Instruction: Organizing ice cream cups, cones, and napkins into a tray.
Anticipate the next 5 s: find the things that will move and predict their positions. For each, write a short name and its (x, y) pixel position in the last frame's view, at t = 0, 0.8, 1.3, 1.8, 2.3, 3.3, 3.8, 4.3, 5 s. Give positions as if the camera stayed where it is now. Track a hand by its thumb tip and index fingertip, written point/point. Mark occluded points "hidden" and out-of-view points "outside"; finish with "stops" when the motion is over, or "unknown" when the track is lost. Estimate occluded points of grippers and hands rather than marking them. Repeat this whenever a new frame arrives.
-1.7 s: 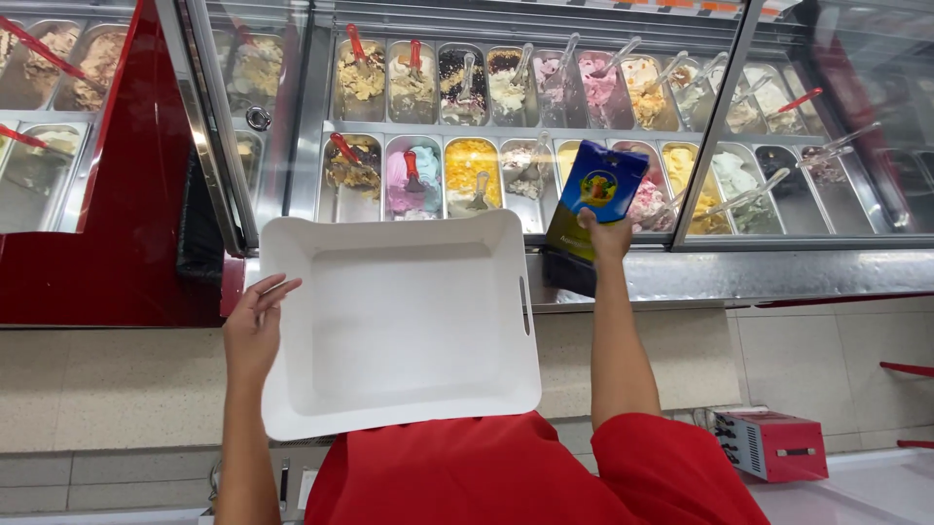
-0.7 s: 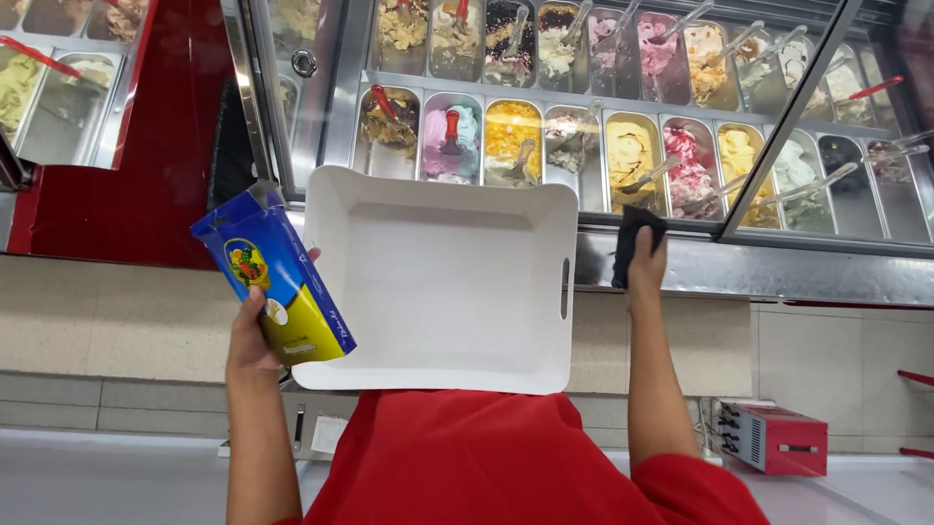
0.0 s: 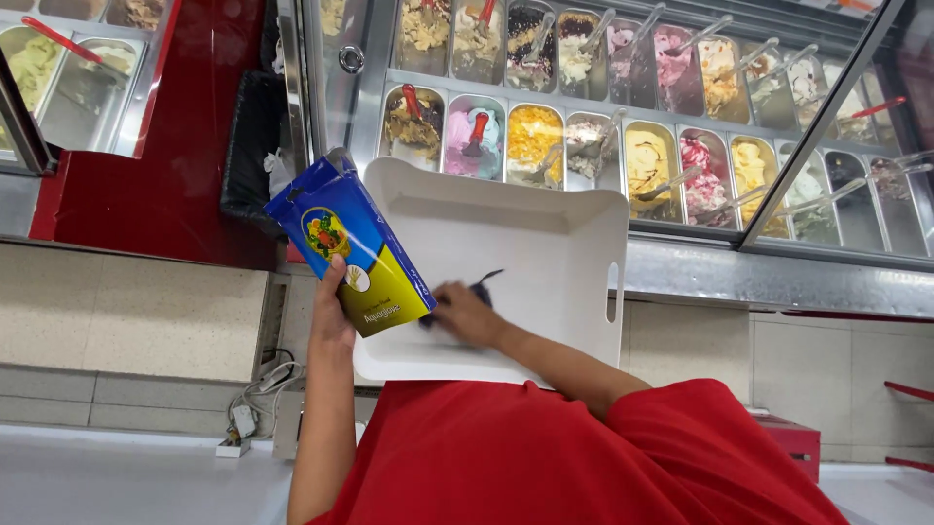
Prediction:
white plastic tray: (493, 277) (493, 277) (493, 277) (493, 277) (493, 277) (493, 277) (493, 277) (493, 277) (547, 310)
blue and yellow glove box: (350, 245) (347, 253) (335, 251) (332, 261) (346, 250) (344, 263) (347, 267) (356, 298) (490, 355)
black cloth: (470, 299) (415, 318) (558, 295) (532, 246) (501, 359) (416, 363) (606, 349) (655, 273) (537, 330)
left hand: (335, 256)/(346, 249) (340, 261)/(341, 255) (327, 255)/(333, 256) (328, 263)/(332, 261) (336, 251)/(342, 250) (330, 249)/(350, 256) (338, 258)/(352, 264) (342, 303)/(361, 297) (514, 406)/(458, 333)
right hand: (441, 313)/(426, 293) (396, 340)/(381, 338) (545, 315)/(547, 328) (540, 267)/(536, 243) (484, 343)/(490, 348) (442, 356)/(412, 360) (625, 340)/(602, 347) (687, 283)/(673, 255) (563, 339)/(554, 330)

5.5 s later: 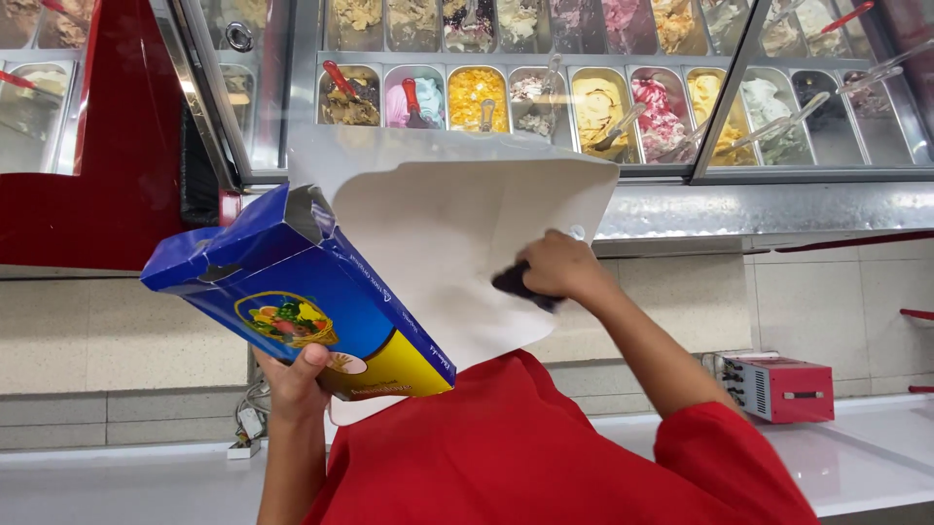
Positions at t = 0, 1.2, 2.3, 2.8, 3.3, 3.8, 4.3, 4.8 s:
white plastic tray: (445, 255) (406, 266) (354, 223) (275, 267) (210, 268) (167, 266) (180, 226) outside
blue and yellow glove box: (304, 299) (237, 291) (209, 347) (216, 218) (92, 218) (123, 238) (175, 249) (119, 231)
black cloth: (525, 283) (629, 197) (596, 213) stops
left hand: (318, 330)/(263, 278) (219, 305)/(240, 283) (272, 355)/(239, 334) (239, 229)/(205, 226) (126, 286)/(116, 263) (119, 291)/(128, 252) (201, 293)/(174, 251) (153, 279)/(108, 228)
right hand: (536, 278)/(531, 271) (606, 215)/(617, 193) (390, 113)/(399, 97) (261, 161)/(256, 149) (168, 241)/(158, 209) outside outside outside

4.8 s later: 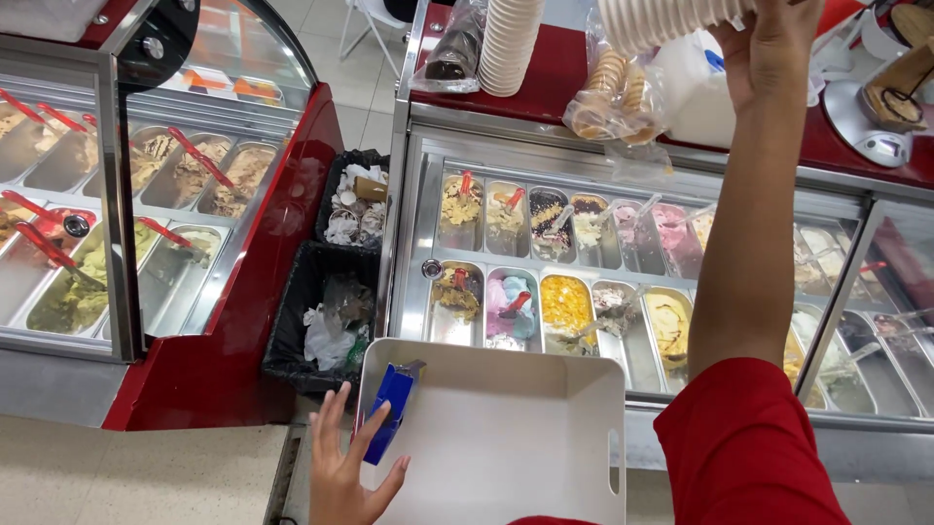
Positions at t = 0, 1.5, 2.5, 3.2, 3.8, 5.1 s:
white plastic tray: (493, 440) (493, 440) (493, 440) (522, 411) (548, 443) (548, 443)
blue and yellow glove box: (388, 411) (478, 410) (420, 353) (458, 372) stops
stack of large paper cups: (674, 17) (622, 329) (454, 356) (464, 345) (454, 350) (497, 359)
stack of small paper cups: (505, 61) (505, 61) (505, 61) (505, 61) (505, 61) (590, 412)
left hand: (405, 462)/(388, 409) (450, 391)/(456, 382) (390, 342)/(369, 300) (391, 443)/(386, 431) (466, 412)/(479, 369) (582, 461)/(560, 330)
right hand: outside (601, 394)/(622, 332) (442, 387)/(483, 312) (450, 397)/(486, 324) (539, 144)/(548, 108) (580, 455)/(575, 382)

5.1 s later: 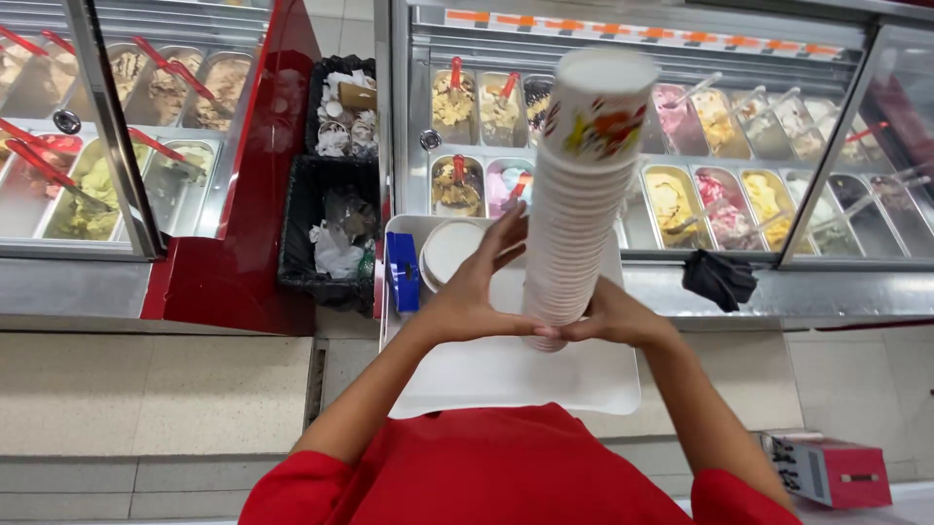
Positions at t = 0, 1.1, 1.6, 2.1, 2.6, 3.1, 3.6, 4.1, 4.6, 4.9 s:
stack of small paper cups: (558, 292) (439, 305) (436, 300) (436, 300) (425, 313) stops
stack of small paper cups: (591, 146) (377, 263) (440, 386) (430, 349) (412, 363) (425, 366) stops
long bagged stack of cones: outside outside outside outside outside outside outside outside outside (575, 154)
left hand: (543, 330)/(518, 208) (439, 311)/(396, 262) (438, 387)/(428, 336) (438, 382)/(422, 329) (438, 355)/(404, 293) (422, 314)/(380, 271) (426, 238)/(392, 196) (430, 233)/(388, 192) (457, 143)/(444, 99) (557, 101)/(558, 76)
right hand: (553, 336)/(549, 272) (422, 339)/(437, 284) (476, 428)/(441, 334) (455, 390)/(457, 326) (422, 392)/(444, 325) (573, 199)/(536, 155) outside outside outside (587, 206)/(585, 146)

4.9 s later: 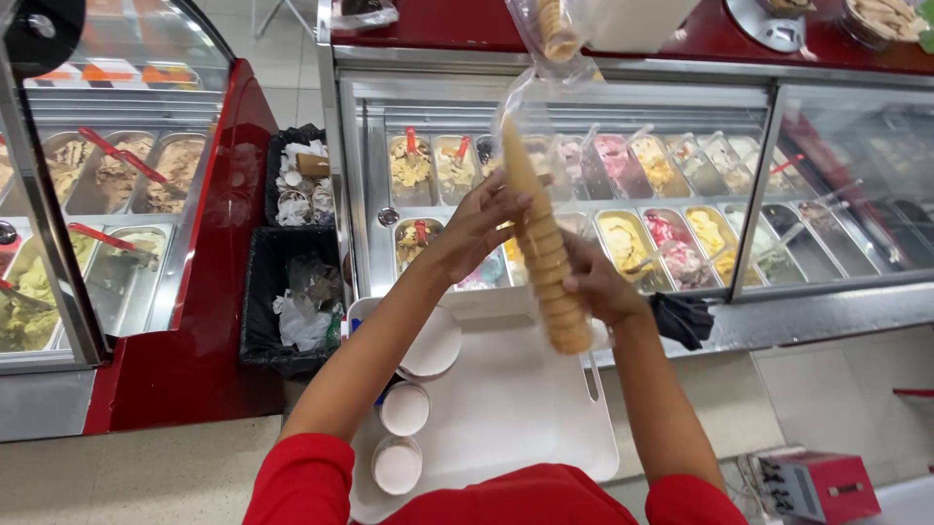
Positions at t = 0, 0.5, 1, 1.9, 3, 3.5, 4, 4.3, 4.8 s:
long bagged stack of cones: (543, 241) (547, 330) (516, 356) (536, 383) stops
short bagged stack of cones: (556, 29) hidden hidden (574, 17) (588, 296) (554, 361) (584, 339) (554, 328) (565, 321)
left hand: (524, 201)/(521, 170) (566, 335)/(566, 300) (545, 452)/(544, 450) (574, 393)/(583, 393) (617, 306)/(624, 297) (580, 451)/(594, 445) (600, 227)/(603, 218) (573, 209)/(577, 205) (578, 208)/(588, 196)
right hand: (559, 284)/(551, 223) (523, 373)/(517, 331) (513, 379)/(494, 374) (567, 47)/(607, 2) (598, 332)/(573, 338) (560, 365)/(575, 333) (671, 354)/(574, 319) (575, 388)/(564, 317) (564, 354)/(578, 307)

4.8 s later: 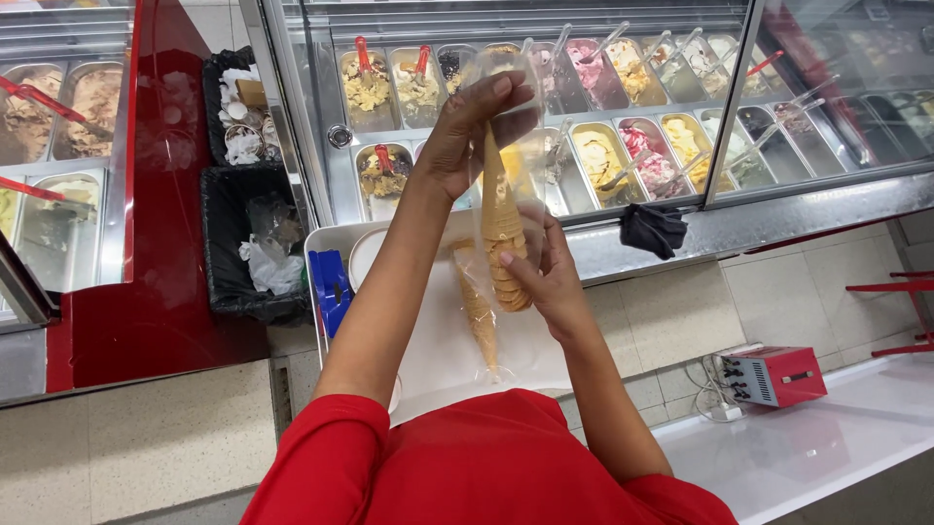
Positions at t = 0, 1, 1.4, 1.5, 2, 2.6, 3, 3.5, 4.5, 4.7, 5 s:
long bagged stack of cones: (476, 306) (476, 306) (476, 306) (476, 306) (476, 306) (476, 306) (476, 306) (476, 306) (498, 284) (501, 284) (509, 305)
short bagged stack of cones: (502, 226) (505, 283) (509, 298) stops
empty clear plastic bag: hidden hidden outside outside outside (495, 88) (556, 270) (537, 263) (512, 351) (515, 353) (525, 367)
left hand: (502, 89)/(516, 77) (529, 360)/(531, 359) (519, 376)/(531, 369) (526, 366)/(540, 341) (452, 157)/(441, 111) (490, 128)/(490, 84) (472, 160)/(495, 155) (497, 274)/(536, 245) (492, 316)/(462, 289) (491, 319)/(462, 277) (489, 337)/(485, 309)
right hand: (503, 261)/(518, 212) (524, 265)/(499, 258) (526, 108)/(511, 72) outside outside (536, 166)/(536, 118) (559, 210)/(553, 215) (591, 241)/(578, 212) (511, 314)/(510, 322) (521, 328)/(509, 334) (519, 304)/(482, 298)

